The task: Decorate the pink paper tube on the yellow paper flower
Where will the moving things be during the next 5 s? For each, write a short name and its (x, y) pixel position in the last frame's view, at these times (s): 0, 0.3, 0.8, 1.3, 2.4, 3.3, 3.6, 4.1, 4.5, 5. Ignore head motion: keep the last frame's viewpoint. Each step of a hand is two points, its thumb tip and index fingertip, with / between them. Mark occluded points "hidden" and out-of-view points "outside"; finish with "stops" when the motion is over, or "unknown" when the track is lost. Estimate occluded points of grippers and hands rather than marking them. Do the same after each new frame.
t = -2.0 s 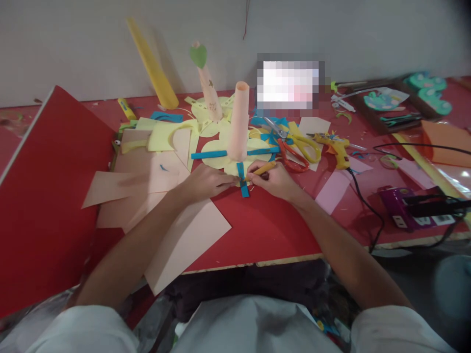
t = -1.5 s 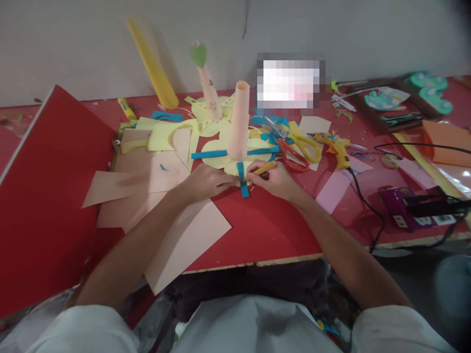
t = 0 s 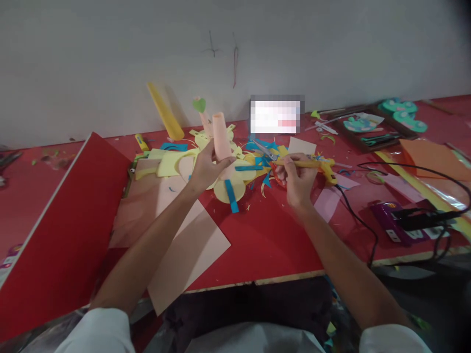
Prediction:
yellow paper flower with pink tube and blue strips: (226, 167) (235, 169) (233, 172) stops
yellow pen: (300, 164) (290, 167) (267, 172) (265, 176) (253, 178) (251, 184) (253, 183) (256, 186) (252, 190) (252, 190)
left hand: (236, 158)/(230, 145) (247, 165)/(236, 146) (238, 176)/(230, 152) (221, 174)/(218, 168) (221, 192)/(230, 190) (224, 194)/(232, 193) (224, 194)/(231, 194) (222, 197)/(233, 197) (223, 199)/(234, 202) (223, 199)/(234, 202)
right hand: (286, 156)/(284, 163) (277, 161)/(276, 167) (255, 170)/(256, 178) (251, 174)/(252, 181) (239, 184)/(240, 185) (239, 189)/(241, 190) (241, 189)/(242, 191) (242, 190)/(245, 192) (240, 195)/(243, 197) (240, 198)/(244, 200)

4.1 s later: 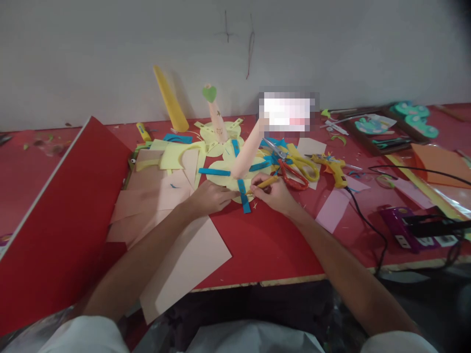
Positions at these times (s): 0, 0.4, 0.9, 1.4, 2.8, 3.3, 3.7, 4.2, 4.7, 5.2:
yellow pen: (265, 183) (260, 188) (260, 188) (260, 187) (260, 186) (260, 187) (260, 187) (260, 186) (262, 185) (295, 166)
left hand: (228, 194)/(239, 195) (228, 196)/(240, 199) (229, 196)/(240, 199) (230, 196)/(239, 200) (229, 196)/(240, 200) (229, 196)/(239, 199) (228, 196)/(239, 199) (228, 196)/(240, 199) (229, 195)/(240, 197) (255, 158)/(259, 131)
right hand: (250, 187)/(252, 190) (247, 193)/(250, 194) (247, 195)/(250, 198) (248, 193)/(252, 196) (245, 190)/(250, 194) (247, 192)/(250, 195) (248, 191)/(251, 195) (248, 190)/(251, 194) (248, 188)/(252, 192) (284, 157)/(283, 165)

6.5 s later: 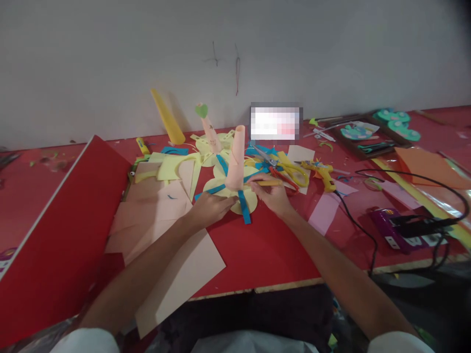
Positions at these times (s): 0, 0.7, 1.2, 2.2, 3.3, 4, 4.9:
yellow pen: (267, 183) (259, 186) (257, 187) (261, 187) (259, 189) (261, 200) (263, 201)
left hand: (228, 201)/(235, 200) (226, 203)/(236, 200) (227, 203)/(237, 201) (225, 203)/(238, 201) (227, 204)/(238, 203) (230, 208)/(242, 210) (230, 208)/(243, 209)
right hand: (250, 183)/(248, 185) (245, 191)/(249, 191) (244, 192)/(248, 193) (248, 193)/(252, 194) (246, 197)/(252, 197) (247, 207)/(252, 207) (249, 208)/(255, 209)

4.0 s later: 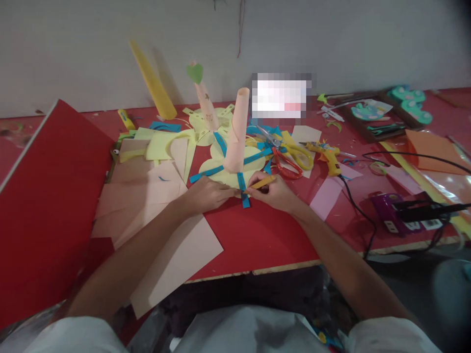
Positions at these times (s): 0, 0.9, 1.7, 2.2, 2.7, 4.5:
yellow pen: (262, 183) (264, 184) (264, 184) (264, 183) (278, 172) (282, 170)
left hand: (228, 192)/(240, 193) (227, 191)/(241, 192) (228, 191)/(241, 193) (227, 192)/(242, 193) (229, 173)/(230, 157) unknown
right hand: (246, 191)/(252, 190) (249, 192)/(255, 193) (248, 190)/(252, 191) (248, 190)/(254, 191) (258, 173)/(262, 176) (265, 168)/(263, 173)

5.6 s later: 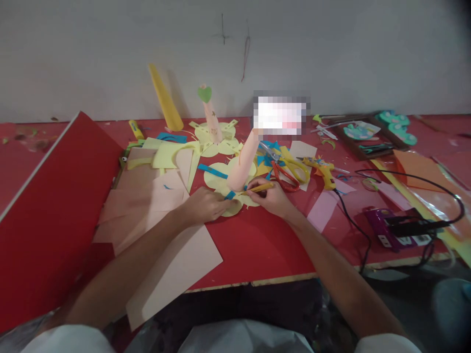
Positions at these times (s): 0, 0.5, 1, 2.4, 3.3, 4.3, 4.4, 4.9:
yellow pen: (260, 188) (258, 189) (258, 190) (258, 190) (284, 174) (300, 172) (288, 176) (256, 186)
left hand: (223, 202)/(234, 202) (223, 203)/(235, 202) (223, 203)/(234, 202) (223, 203)/(234, 202) (239, 177)/(237, 142) (242, 168)/(227, 144) (228, 179)/(223, 163) (223, 201)/(233, 200)
right hand: (246, 193)/(248, 192) (246, 193)/(247, 193) (245, 195)/(246, 195) (245, 194)/(247, 195) (269, 171)/(269, 174) (283, 167)/(282, 172) (270, 173)/(270, 177) (244, 190)/(246, 190)

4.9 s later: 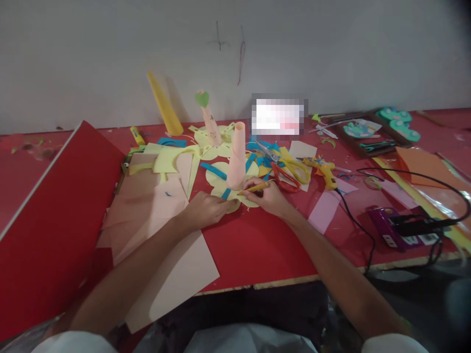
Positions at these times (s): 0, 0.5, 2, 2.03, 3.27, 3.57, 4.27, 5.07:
yellow paper flower with pink tube and blue strips: (235, 181) (235, 181) (235, 181) (235, 181) (238, 175) (238, 171) (236, 182) (236, 182)
yellow pen: (255, 188) (257, 189) (257, 188) (257, 188) (292, 173) (305, 171) (256, 190) (259, 189)
large peach paper sheet: (171, 275) (171, 275) (171, 275) (171, 275) (171, 275) (171, 275) (160, 282) (159, 282)
left hand: (224, 204)/(234, 203) (223, 204)/(234, 202) (223, 205)/(234, 202) (223, 205)/(234, 202) (247, 158)/(246, 134) (257, 155)/(243, 134) (235, 214)/(236, 207) (235, 213)/(235, 206)
right hand: (244, 192)/(246, 192) (243, 194)/(247, 195) (245, 192)/(247, 193) (245, 192)/(247, 193) (280, 166)/(280, 171) (290, 164)/(286, 167) (243, 194)/(245, 194) (246, 195)/(247, 195)

